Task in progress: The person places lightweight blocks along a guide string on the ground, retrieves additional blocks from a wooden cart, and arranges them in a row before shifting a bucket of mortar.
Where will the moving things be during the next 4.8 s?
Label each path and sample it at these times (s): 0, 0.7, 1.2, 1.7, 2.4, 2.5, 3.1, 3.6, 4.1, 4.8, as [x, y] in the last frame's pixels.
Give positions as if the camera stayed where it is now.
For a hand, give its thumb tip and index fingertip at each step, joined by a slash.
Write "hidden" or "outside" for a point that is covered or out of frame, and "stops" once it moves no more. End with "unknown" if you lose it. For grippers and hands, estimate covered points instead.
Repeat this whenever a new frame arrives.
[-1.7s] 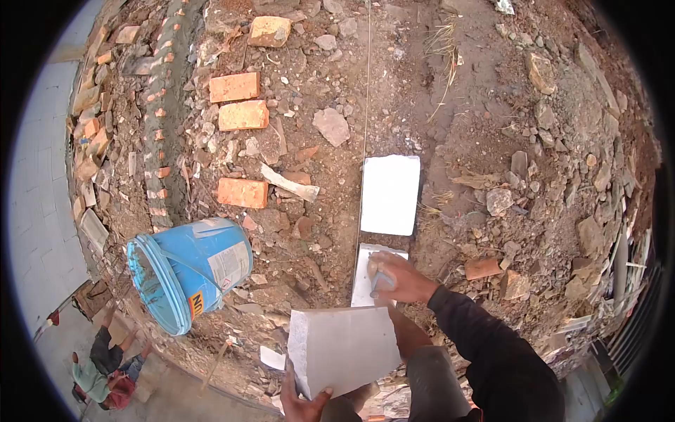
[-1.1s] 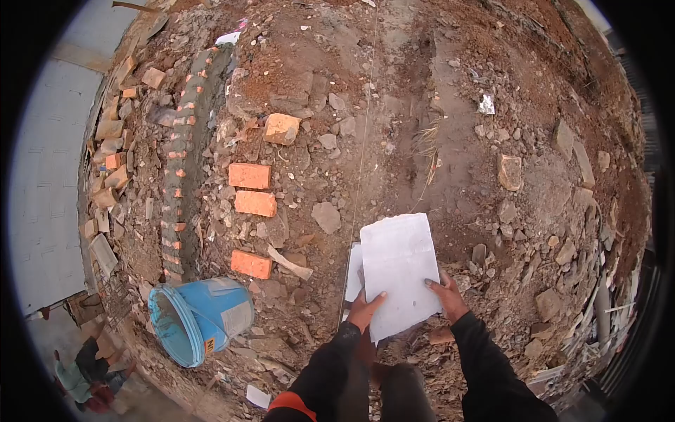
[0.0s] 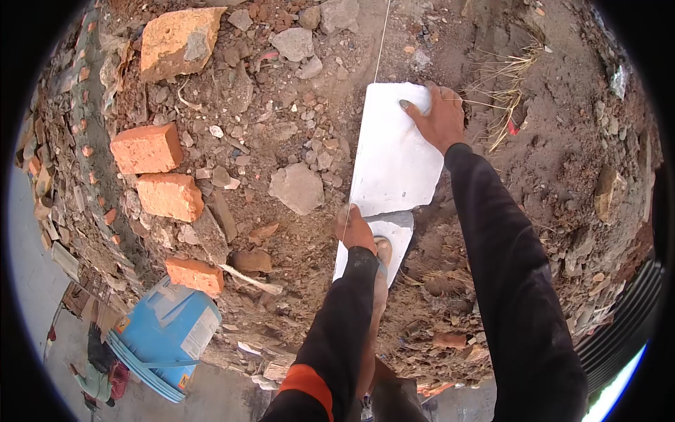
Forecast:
left hand: [349, 206]/[351, 207] [347, 346]/[344, 325] [285, 416]/[277, 409] outside outside outside outside/[461, 418] outside outside outside
right hand: [408, 105]/[433, 84] [397, 138]/[409, 112] [420, 333]/[429, 311] outside outside outside outside outside outside outside

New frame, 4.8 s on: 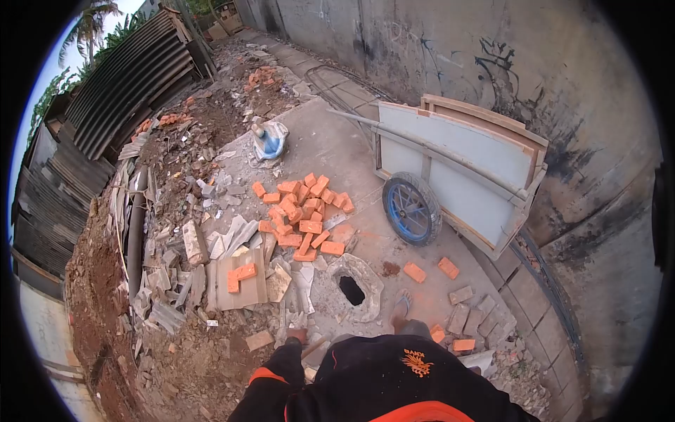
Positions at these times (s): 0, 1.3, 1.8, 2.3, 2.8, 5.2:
long white lightweight block: hidden hidden [420, 114] [420, 114] [417, 133] hidden
left hand: [311, 329]/[306, 325] [297, 153]/[296, 158] [325, 105]/[324, 109] [380, 85]/[378, 87] [379, 87]/[378, 90] unknown
right hand: [462, 362]/[467, 355] [448, 107]/[453, 110] [449, 105]/[453, 110] [445, 103]/[451, 110] [427, 139]/[441, 148] unknown

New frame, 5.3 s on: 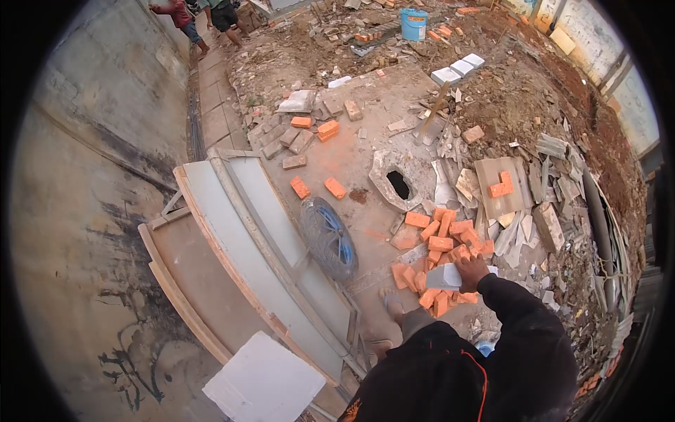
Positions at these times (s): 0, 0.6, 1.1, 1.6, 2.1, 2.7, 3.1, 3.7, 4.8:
long white lightweight block: [454, 276] [484, 276] [461, 197] [425, 123] [417, 76] [426, 69] [449, 45] [473, 43] [492, 33]
short white lightweight block: [264, 382] [320, 239] [294, 164] [300, 72] [308, 55] [352, 38] [378, 23] [413, 15] [451, 19]
left hand: outside/[259, 420] [304, 257]/[292, 256] [282, 171]/[273, 164] [293, 58]/[287, 64] [309, 43]/[296, 45] [356, 30]/[343, 29] [382, 15]/[372, 14] [417, 9]/[408, 6] [456, 14]/[448, 11]
right hand: [464, 291]/[461, 265] [495, 293]/[513, 271] [465, 209]/[485, 205] [426, 130]/[446, 136] [415, 82]/[435, 87] [425, 71]/[436, 78] [443, 44]/[455, 51] [467, 41]/[478, 48] [493, 34]/[492, 37]

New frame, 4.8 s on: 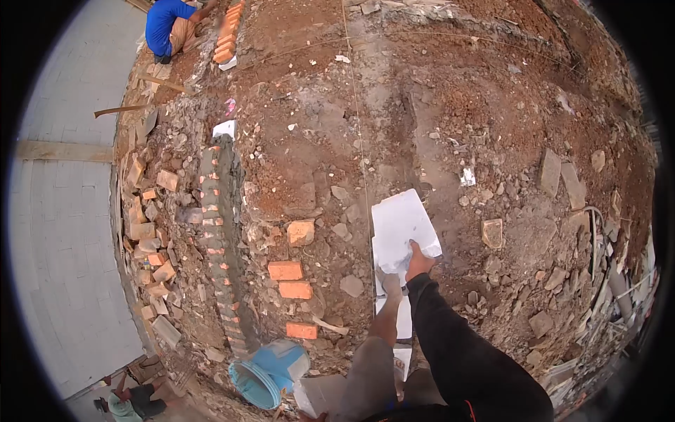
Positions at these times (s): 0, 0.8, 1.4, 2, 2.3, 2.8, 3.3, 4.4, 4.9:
long white lightweight block: [405, 230] [389, 196] [386, 199] [385, 200] [389, 202] stops
short white lightweight block: [321, 395] [326, 327] [325, 317] [324, 311] [325, 314] [315, 350] [310, 324] [306, 241] [385, 142]
left hand: [326, 413]/[302, 409] [331, 329]/[302, 327] [329, 321]/[301, 317] [327, 315]/[300, 309] [330, 320]/[304, 313] [315, 358]/[286, 356] [308, 334]/[280, 342] [285, 257]/[264, 255] [329, 116]/[318, 128]
right hand: [414, 242]/[416, 244] [393, 197]/[401, 189] [377, 172]/[383, 167] [372, 174]/[377, 163] [373, 178]/[375, 167] [474, 240]/[483, 234] [496, 200]/[502, 197] [428, 188]/[435, 169] [388, 110]/[395, 115]

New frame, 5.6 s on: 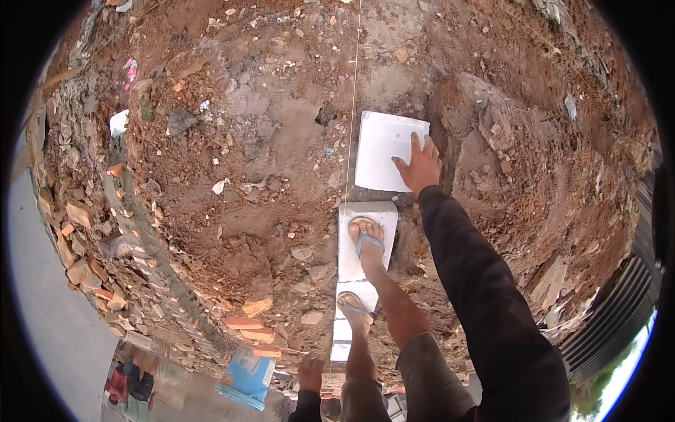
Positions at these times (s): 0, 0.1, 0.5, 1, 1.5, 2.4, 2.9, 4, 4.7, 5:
orange clay brick: [245, 324] [245, 324] [245, 324] [245, 324] [245, 324] [245, 324] [245, 324] [315, 353] [348, 290] [343, 324]
left hand: [322, 359]/[313, 352] [329, 353]/[324, 348] [344, 334]/[339, 329] [348, 325]/[344, 320] [341, 351]/[335, 342] [348, 297]/[351, 295] [351, 308]/[349, 300] [315, 361]/[300, 351] [348, 371]/[340, 366] [359, 385]/[354, 381]
right hand: [399, 160]/[418, 135] [389, 141]/[405, 110] [379, 154]/[385, 117] [381, 152]/[383, 119] [384, 211]/[388, 184] [376, 286]/[377, 284] [355, 301]/[356, 293] [327, 357]/[320, 343] [362, 294]/[359, 282] [358, 325]/[357, 315]

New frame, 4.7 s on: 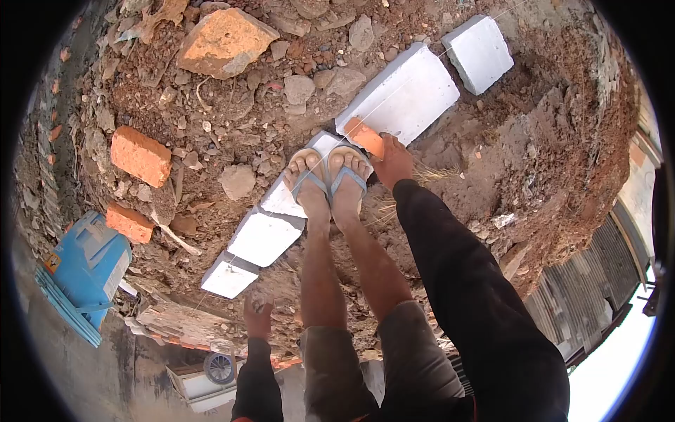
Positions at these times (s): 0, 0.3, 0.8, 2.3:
orange clay brick: [365, 137] [376, 168] [99, 154] [69, 245]
left hand: [273, 302]/[254, 290] [286, 335]/[270, 326] [294, 365]/[290, 362] [109, 319]/[111, 299]
right hand: [374, 158]/[383, 136] [383, 189]/[393, 171] [132, 145]/[148, 96] [433, 344]/[453, 331]

